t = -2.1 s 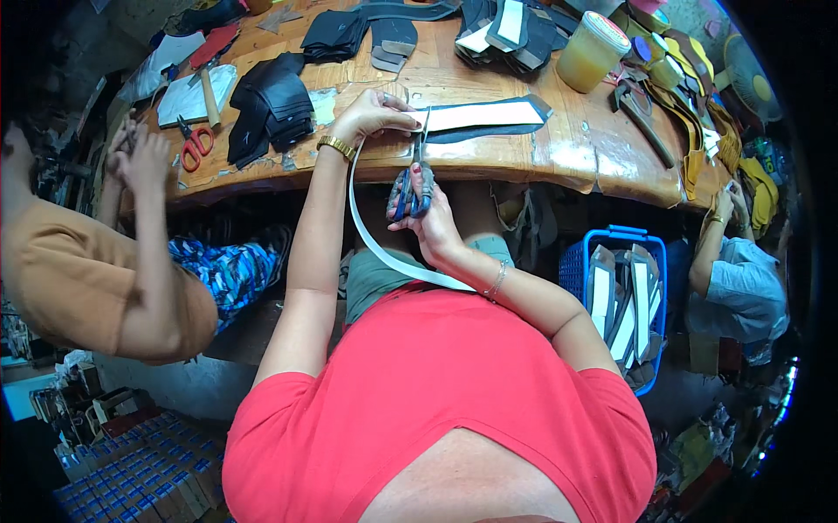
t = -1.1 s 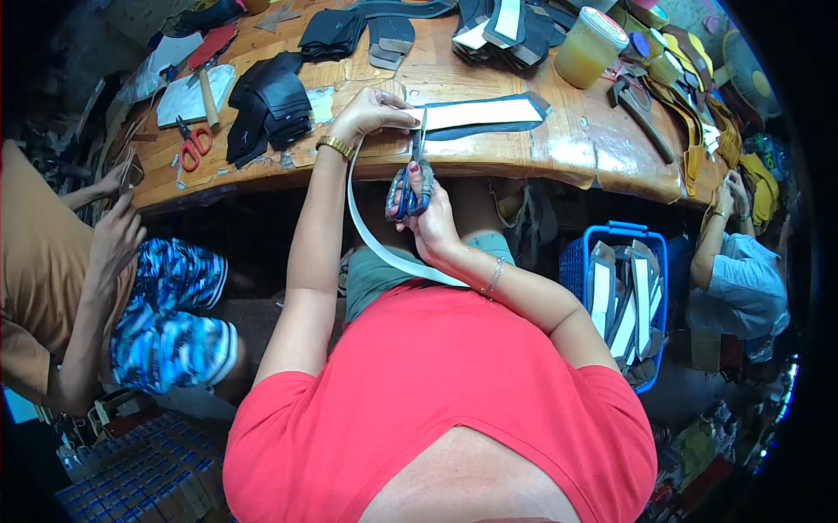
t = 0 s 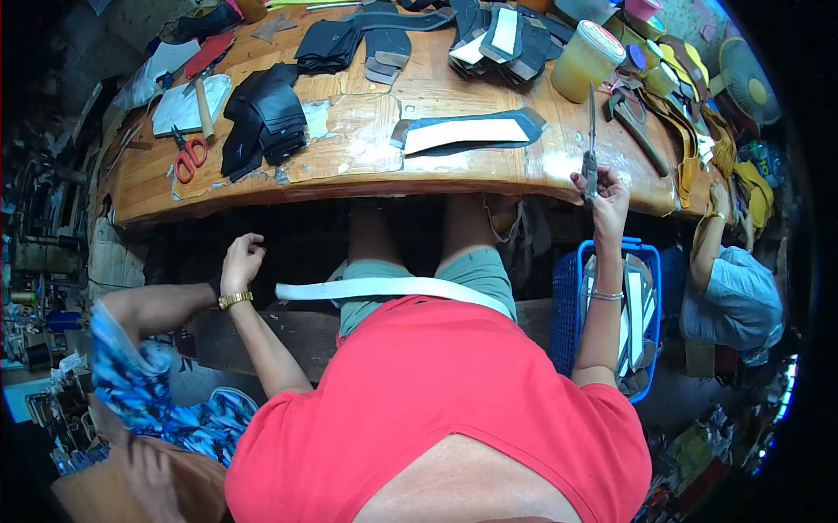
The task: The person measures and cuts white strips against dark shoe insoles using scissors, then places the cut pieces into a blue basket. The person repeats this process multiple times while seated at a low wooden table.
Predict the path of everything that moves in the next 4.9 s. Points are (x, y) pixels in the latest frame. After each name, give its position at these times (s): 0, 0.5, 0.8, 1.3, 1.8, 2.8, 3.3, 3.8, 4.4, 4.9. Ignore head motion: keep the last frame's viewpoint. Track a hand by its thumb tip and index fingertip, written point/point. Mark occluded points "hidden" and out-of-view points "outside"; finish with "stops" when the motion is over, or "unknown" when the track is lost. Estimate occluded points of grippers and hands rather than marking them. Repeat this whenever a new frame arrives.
scissors with blue wrapped handles: (591, 157) (575, 161) (565, 190) (516, 188) (496, 201) (510, 206) (512, 208) (533, 224) (559, 221) (596, 152)
short white strip: (466, 131) (476, 129) (474, 132) (459, 118) (471, 135) (494, 163) (500, 175) (525, 203) (536, 236) (476, 198)
left hand: (262, 250)/(258, 239) (461, 135)/(459, 112) (458, 136)/(455, 118) (454, 126)/(457, 82) (467, 154)/(455, 91) (484, 179)/(474, 110) (490, 194)/(481, 125) (511, 222)/(514, 157) (521, 246)/(537, 192) (463, 200)/(469, 154)
right hand: (576, 177)/(585, 168) (563, 187)/(573, 178) (548, 212)/(561, 205) (491, 214)/(507, 206) (463, 215)/(476, 185) (472, 209)/(490, 188) (480, 212)/(497, 196) (504, 225)/(520, 216) (539, 233)/(547, 233) (595, 166)/(611, 160)

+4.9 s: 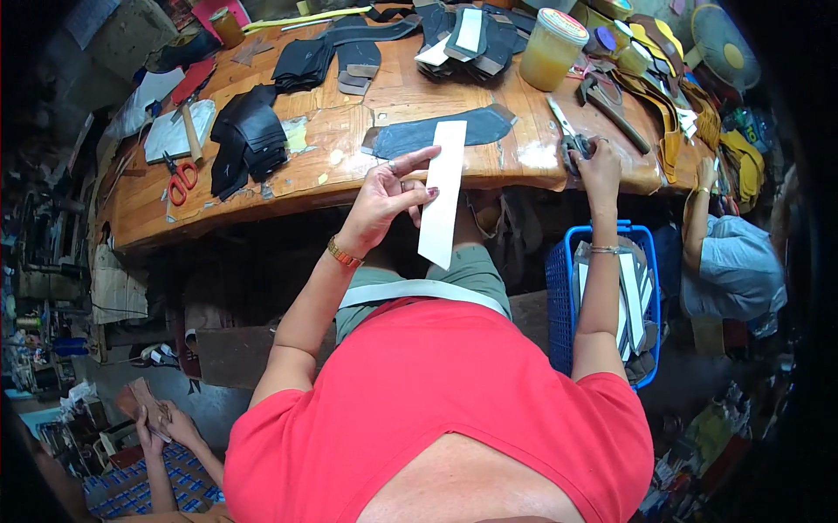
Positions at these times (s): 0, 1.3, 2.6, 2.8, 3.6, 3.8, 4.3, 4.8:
short white strip: (443, 192) (454, 147) (589, 188) (494, 190) (431, 139) (432, 145) stops
dark leather piece: (429, 133) (425, 151) stops
left hand: (434, 197)/(439, 153) (377, 167)/(377, 155) (401, 153)/(397, 123) (399, 164)/(403, 145) (379, 147)/(367, 119) (380, 147)/(368, 121) (383, 149)/(368, 122) (383, 152)/(368, 128)
right hand: (572, 151)/(588, 143) (498, 165)/(508, 118) (598, 153)/(603, 111) (477, 172)/(467, 131) (490, 127)/(492, 112) (490, 138)/(493, 117) (491, 143)/(496, 117) (490, 142)/(500, 117)

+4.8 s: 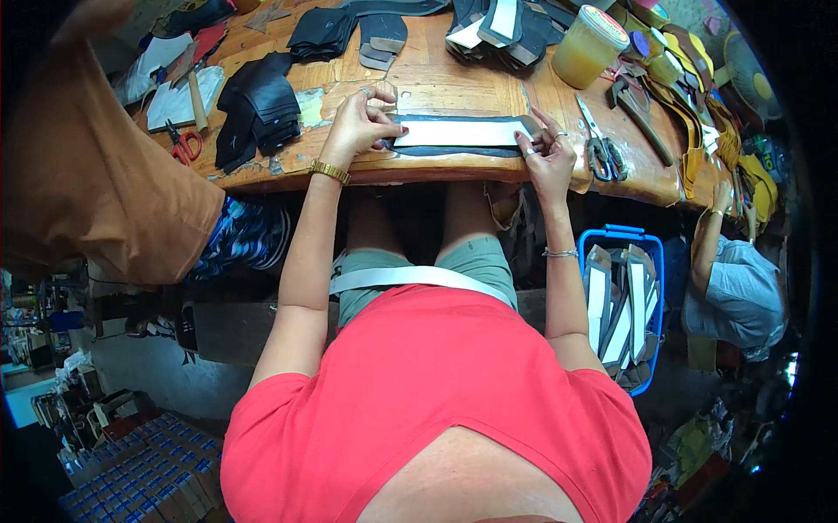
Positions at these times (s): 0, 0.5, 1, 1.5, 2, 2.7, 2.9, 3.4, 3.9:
short white strip: (461, 133) (461, 132) (462, 130) (466, 132) (463, 132) (458, 132) (456, 139) (470, 84) (501, 27)
dark leather piece: (461, 141) (461, 141) (461, 141) (461, 141) (461, 141) (464, 139) (459, 146) (475, 86) (502, 28)
left hand: (405, 131)/(391, 105) (404, 130)/(390, 107) (402, 130)/(381, 106) (404, 133)/(389, 117) (427, 128)/(425, 104) (429, 163)/(410, 120) (449, 166)/(445, 118) (468, 110)/(463, 71) (510, 7)/outside
right hand: (518, 135)/(532, 110) (518, 135)/(533, 109) (540, 139)/(558, 113) (404, 183)/(412, 126) (507, 160)/(530, 120) (507, 158)/(520, 128) (500, 156)/(511, 123) (554, 125)/(569, 110) (550, 131)/(561, 116)

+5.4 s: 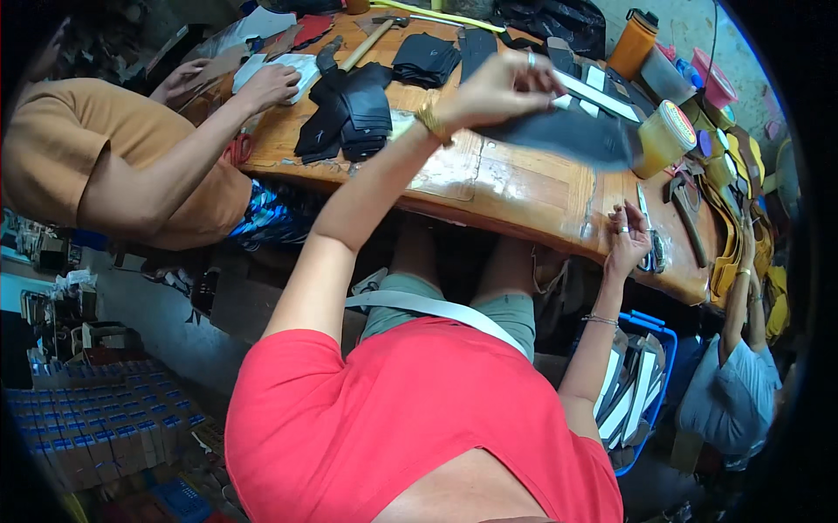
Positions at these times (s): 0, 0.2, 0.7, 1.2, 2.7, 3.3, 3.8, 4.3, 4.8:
long white strip: (435, 307) (435, 307) (435, 307) (435, 307) (447, 306) (444, 313) (468, 308) (475, 255) (434, 267)
dark leather piece: (557, 135) (512, 183) (514, 189) stops
left hand: (551, 97)/(562, 89) (509, 168)/(514, 153) (518, 186)/(522, 151) (382, 263)/(365, 246) (376, 285)/(375, 293) (376, 253)/(360, 272) (450, 196)/(453, 208) (420, 184)/(457, 169) (411, 187)/(423, 200)
right hand: (619, 209)/(624, 201) (612, 205)/(621, 195) (584, 211)/(603, 186) (592, 252)/(595, 240) (521, 273)/(520, 260) (480, 286)/(483, 258) (448, 272)/(487, 198) (473, 260)/(518, 184) (505, 243)/(521, 201)

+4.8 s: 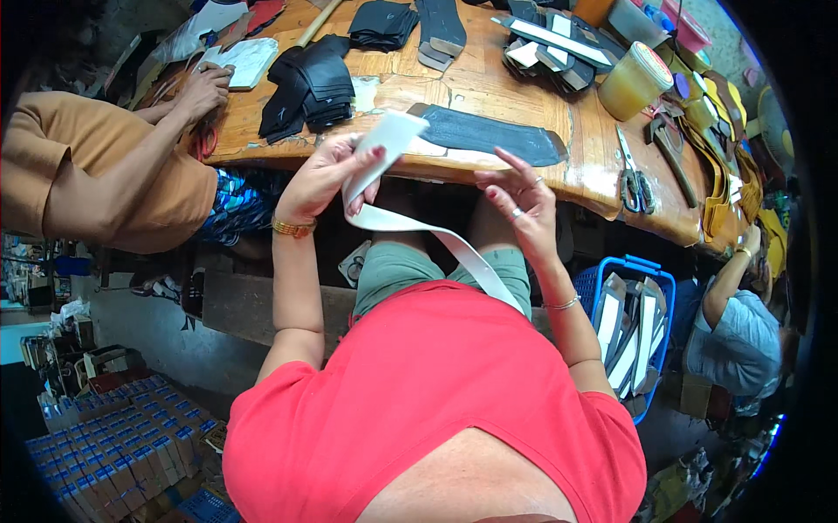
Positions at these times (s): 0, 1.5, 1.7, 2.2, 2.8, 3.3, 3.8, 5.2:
long white strip: (412, 225) (477, 205) (499, 219) (585, 197) (552, 150) (547, 149) (577, 167) (599, 208)
left hand: (378, 147)/(393, 159) (472, 176)/(480, 169) (505, 188)/(528, 180) (422, 145)/(430, 138) (409, 160)/(416, 140) (420, 156)/(424, 126) (469, 172)/(460, 123) (489, 154)/(475, 133)
right hand: (486, 193)/(497, 149) (616, 150)/(589, 105) (594, 176)/(558, 102) (556, 137)/(551, 96) (506, 138)/(504, 119) (501, 136)/(501, 120) (515, 133)/(516, 119) (553, 152)/(554, 140)

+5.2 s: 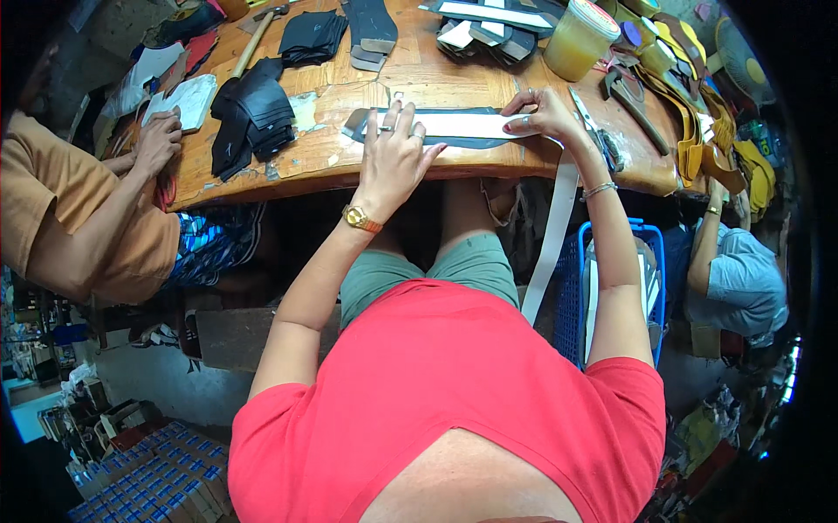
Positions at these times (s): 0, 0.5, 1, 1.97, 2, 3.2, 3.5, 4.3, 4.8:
scissors with blue wrapped handles: (597, 135) (597, 135) (594, 134) (546, 216) (541, 218) (529, 198) (523, 199) (507, 218) (517, 138)
long white strip: (566, 177) (564, 179) (569, 166) (568, 164) (568, 164) (563, 177) (557, 180) (539, 191) (424, 246)
short white strip: hidden hidden hidden hidden hidden (436, 139) (430, 138) (407, 161) (267, 281)
left hand: (439, 146)/(421, 127) (473, 125)/(483, 121) (481, 126)/(485, 102) (480, 130)/(479, 111) (480, 130)/(480, 111) (485, 143)/(519, 111) (475, 146)/(512, 130) (442, 168)/(482, 147) (291, 262)/(308, 247)
right hand: (508, 128)/(506, 116) (508, 133)/(509, 118) (605, 134)/(613, 129) (545, 237)/(558, 237) (540, 241)/(552, 239) (521, 221)/(533, 218) (509, 223)/(522, 218) (497, 245)/(513, 240) (515, 159)/(522, 144)

